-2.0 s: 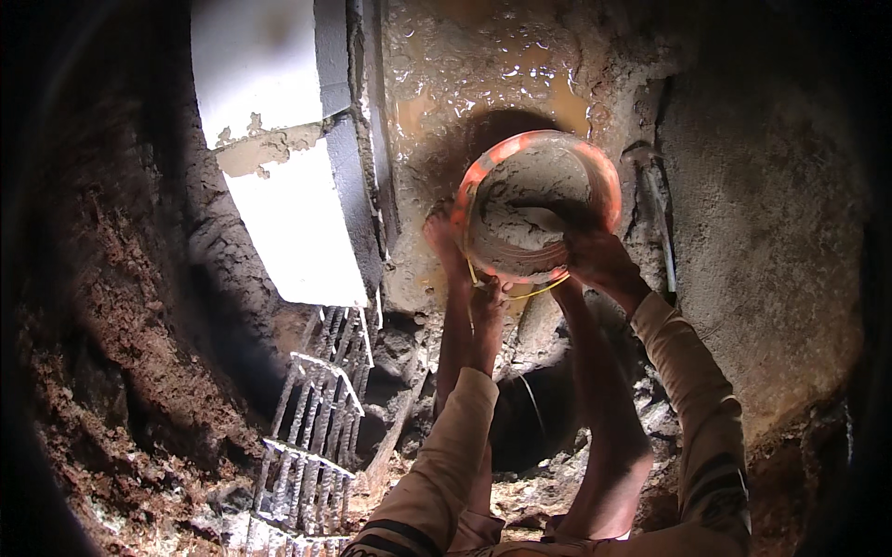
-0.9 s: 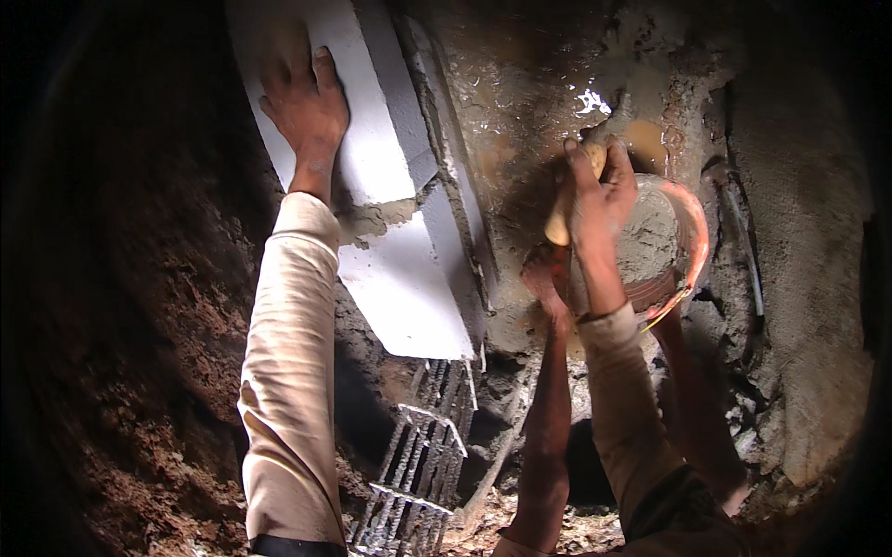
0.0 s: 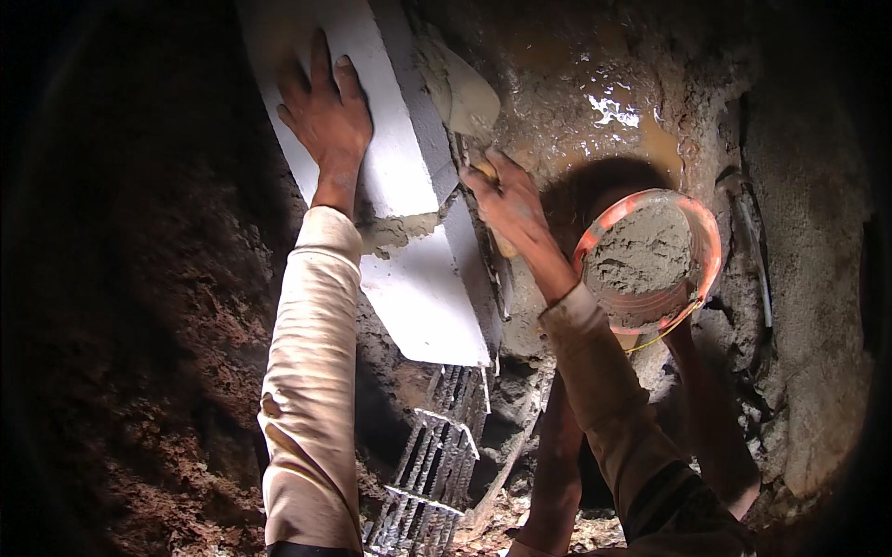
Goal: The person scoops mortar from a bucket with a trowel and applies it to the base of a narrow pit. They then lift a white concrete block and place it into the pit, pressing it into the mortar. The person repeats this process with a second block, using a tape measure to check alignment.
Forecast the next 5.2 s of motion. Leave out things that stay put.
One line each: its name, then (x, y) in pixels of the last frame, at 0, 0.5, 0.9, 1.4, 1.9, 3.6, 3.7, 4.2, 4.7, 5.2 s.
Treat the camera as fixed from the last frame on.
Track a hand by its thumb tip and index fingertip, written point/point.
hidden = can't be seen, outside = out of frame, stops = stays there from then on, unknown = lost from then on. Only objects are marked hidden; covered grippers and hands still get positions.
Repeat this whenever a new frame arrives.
trowel with wooden handle: (467, 136) (586, 81) (527, 96) (485, 110) (511, 215) (517, 267) (524, 281) (513, 259) (605, 273) (551, 251)
left hand: (345, 61)/(321, 32) (348, 62)/(322, 33) (347, 69)/(317, 40) (351, 61)/(321, 33) (338, 65)/(310, 38) (351, 59)/(323, 32) (344, 63)/(316, 37) (349, 59)/(319, 33) (292, 222)/(299, 221) (332, 211)/(350, 218)
right hand: (465, 174)/(488, 153) (561, 85)/(565, 76) (518, 113)/(530, 99) (489, 90)/(476, 122) (537, 203)/(518, 234) (518, 304)/(535, 290) (502, 306)/(519, 292) (502, 307)/(504, 304) (567, 318)/(569, 310) (564, 257)/(553, 266)

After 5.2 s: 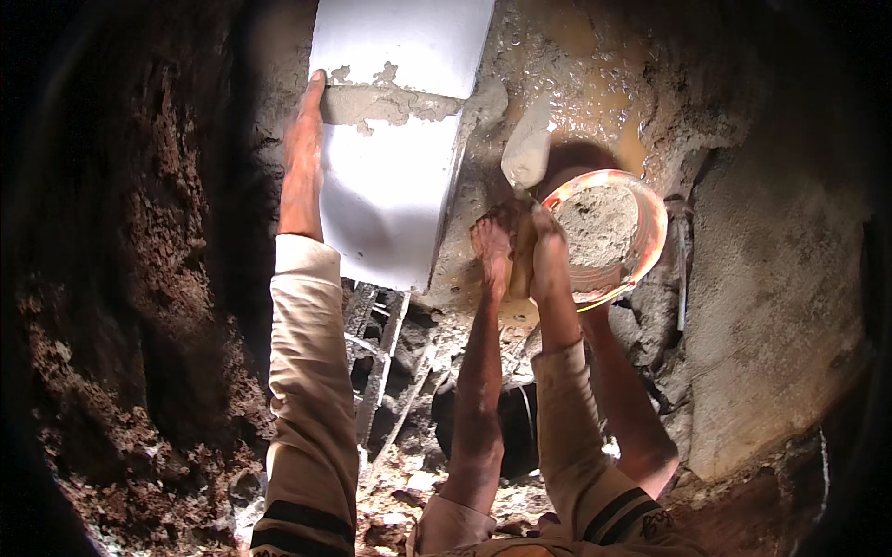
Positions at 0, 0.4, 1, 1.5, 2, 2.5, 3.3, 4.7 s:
trowel with wooden handle: (524, 192) (543, 162) (494, 141) (584, 193) (516, 151) (479, 230) (479, 225) (508, 157)
right hand: (536, 201)/(520, 207) (520, 163)/(524, 169) (485, 156)/(485, 152) (528, 199)/(550, 191) (535, 157)/(506, 159) (510, 212)/(479, 231) (499, 242)/(482, 256) (482, 183)/(500, 175)

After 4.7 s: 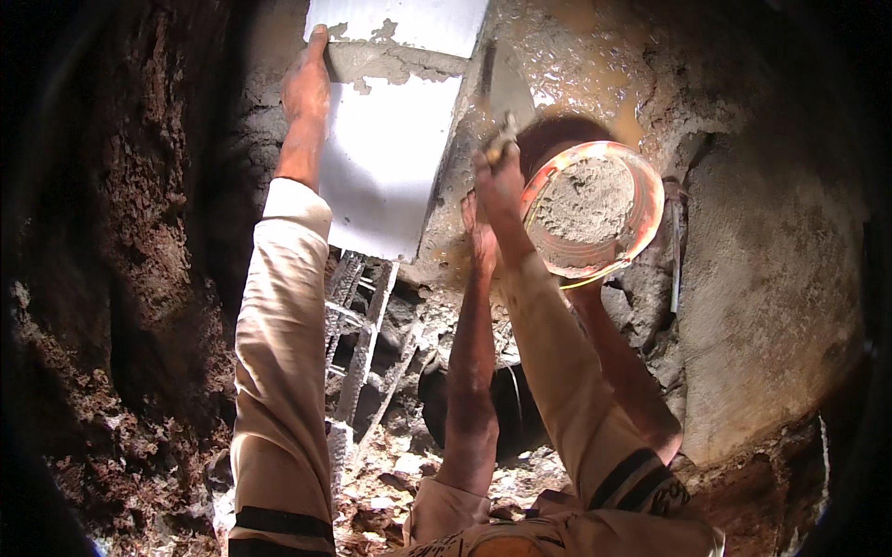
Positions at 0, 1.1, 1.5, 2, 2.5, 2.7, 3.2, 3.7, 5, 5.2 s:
trowel with wooden handle: (505, 128) (472, 291) (482, 247) (511, 327) (644, 229) (616, 197) (626, 255) (616, 274) (648, 342) (642, 307)
left hand: (321, 29)/(316, 52) (322, 30)/(312, 57) (323, 27)/(312, 53) (315, 32)/(309, 52) (501, 195)/(462, 174) (529, 238)/(494, 217) (555, 364)/(501, 295) outside/(463, 485) (549, 295)/(549, 280) (517, 254)/(524, 241)
right hand: (477, 153)/(495, 147) (425, 303)/(449, 288) (473, 252)/(462, 255) (530, 345)/(502, 362) (635, 268)/(641, 261) (600, 232)/(602, 234) (633, 300)/(639, 285) (616, 320)/(616, 294) (629, 384)/(647, 350) (624, 353)/(638, 318)

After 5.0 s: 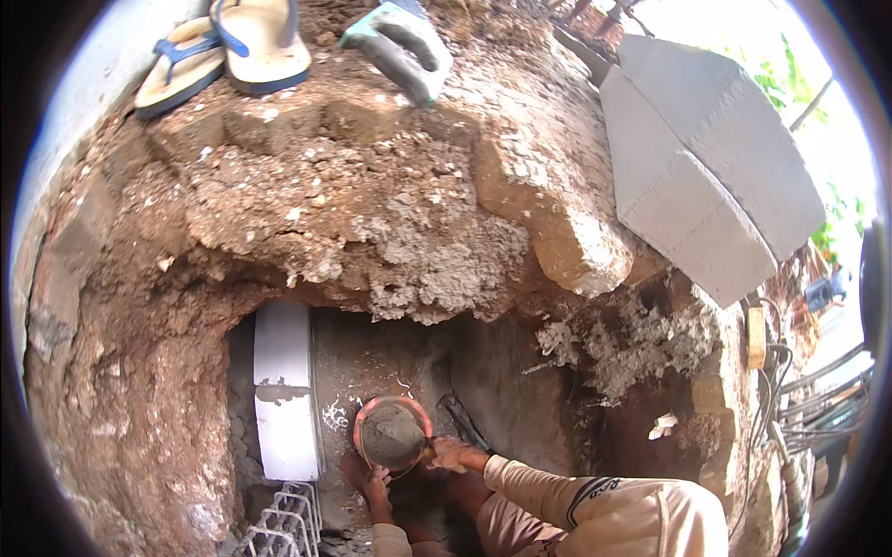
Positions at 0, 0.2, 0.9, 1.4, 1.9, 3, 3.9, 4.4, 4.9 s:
yellow and black tape measure: hidden hidden hidden hidden (781, 347) (781, 347) (759, 345) (860, 269) (394, 527)
white concrete block: (746, 146) (746, 146) (746, 146) (746, 146) (746, 146) (728, 114) (714, 120) stops
left hand: (376, 467)/(377, 465) (355, 461)/(359, 458) (361, 476)/(362, 476) (413, 465)/(412, 458) (611, 78)/(589, 88) (620, 21)/(617, 55) (325, 264)/(332, 254) (453, 387)/(452, 350) (347, 541)/(385, 503)
right hand: (426, 467)/(430, 453) (414, 459)/(418, 447) (417, 473)/(416, 467) (437, 470)/(430, 451) (810, 298)/(799, 284) (791, 213)/(768, 195) (755, 339)/(768, 338) (863, 276)/(859, 272) outside/(385, 513)

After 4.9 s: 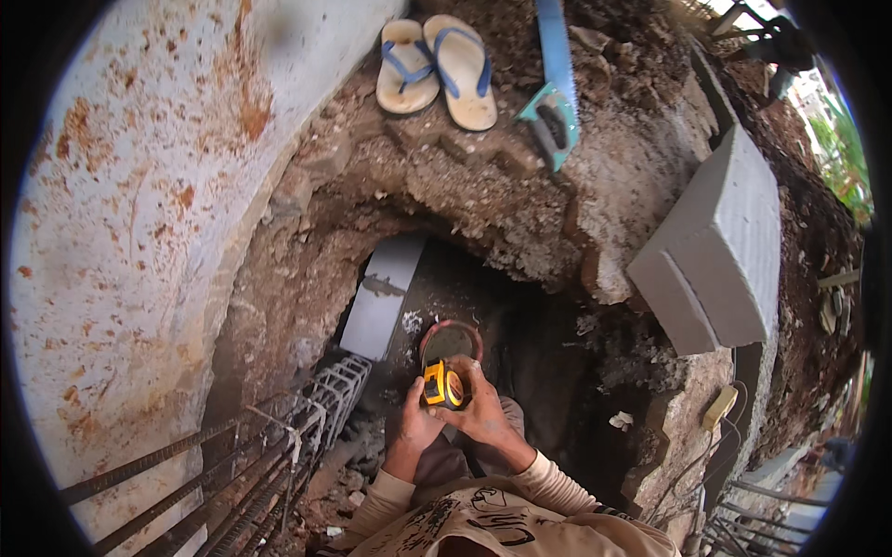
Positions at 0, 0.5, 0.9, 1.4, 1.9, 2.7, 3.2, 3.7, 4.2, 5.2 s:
yellow and black tape measure: (443, 386) (433, 418) (415, 409) (400, 412) (401, 414) (399, 336) (382, 317) (377, 295) (380, 291) (407, 338)
left hand: (418, 378)/(447, 368) (426, 397)/(427, 390) (420, 406)/(417, 405) (406, 412)/(406, 414) (405, 417)/(405, 421) (402, 318)/(403, 320) (389, 298)/(389, 305) (386, 280)/(387, 285) (390, 278)/(390, 282) (413, 322)/(406, 311)
right hand: (435, 412)/(452, 361) (436, 402)/(434, 396) (445, 347)/(445, 344) (443, 309)/(440, 312) (441, 318)/(442, 323) (452, 312)/(450, 313) (480, 348)/(478, 351) (490, 350)/(490, 353) (494, 350)/(493, 354) (485, 365)/(484, 368)

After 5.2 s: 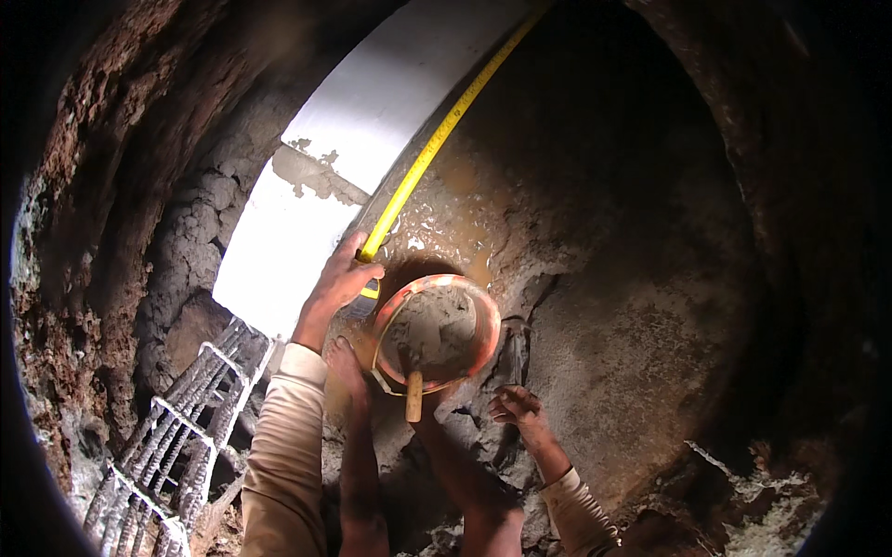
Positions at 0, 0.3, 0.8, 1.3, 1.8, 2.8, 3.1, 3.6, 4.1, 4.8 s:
yellow and black tape measure: (361, 290) (379, 278) (398, 332) (385, 401) outside outside hidden hidden hidden hidden
left hand: (381, 265)/(372, 233) (394, 271)/(386, 231) (412, 320)/(398, 283) (397, 394)/(382, 361) (380, 524)/(371, 501) unknown
right hand: (509, 396)/(501, 391) (505, 395)/(497, 390) (507, 399)/(497, 394) (494, 432)/(486, 421) (521, 409)/(497, 404) outside unknown

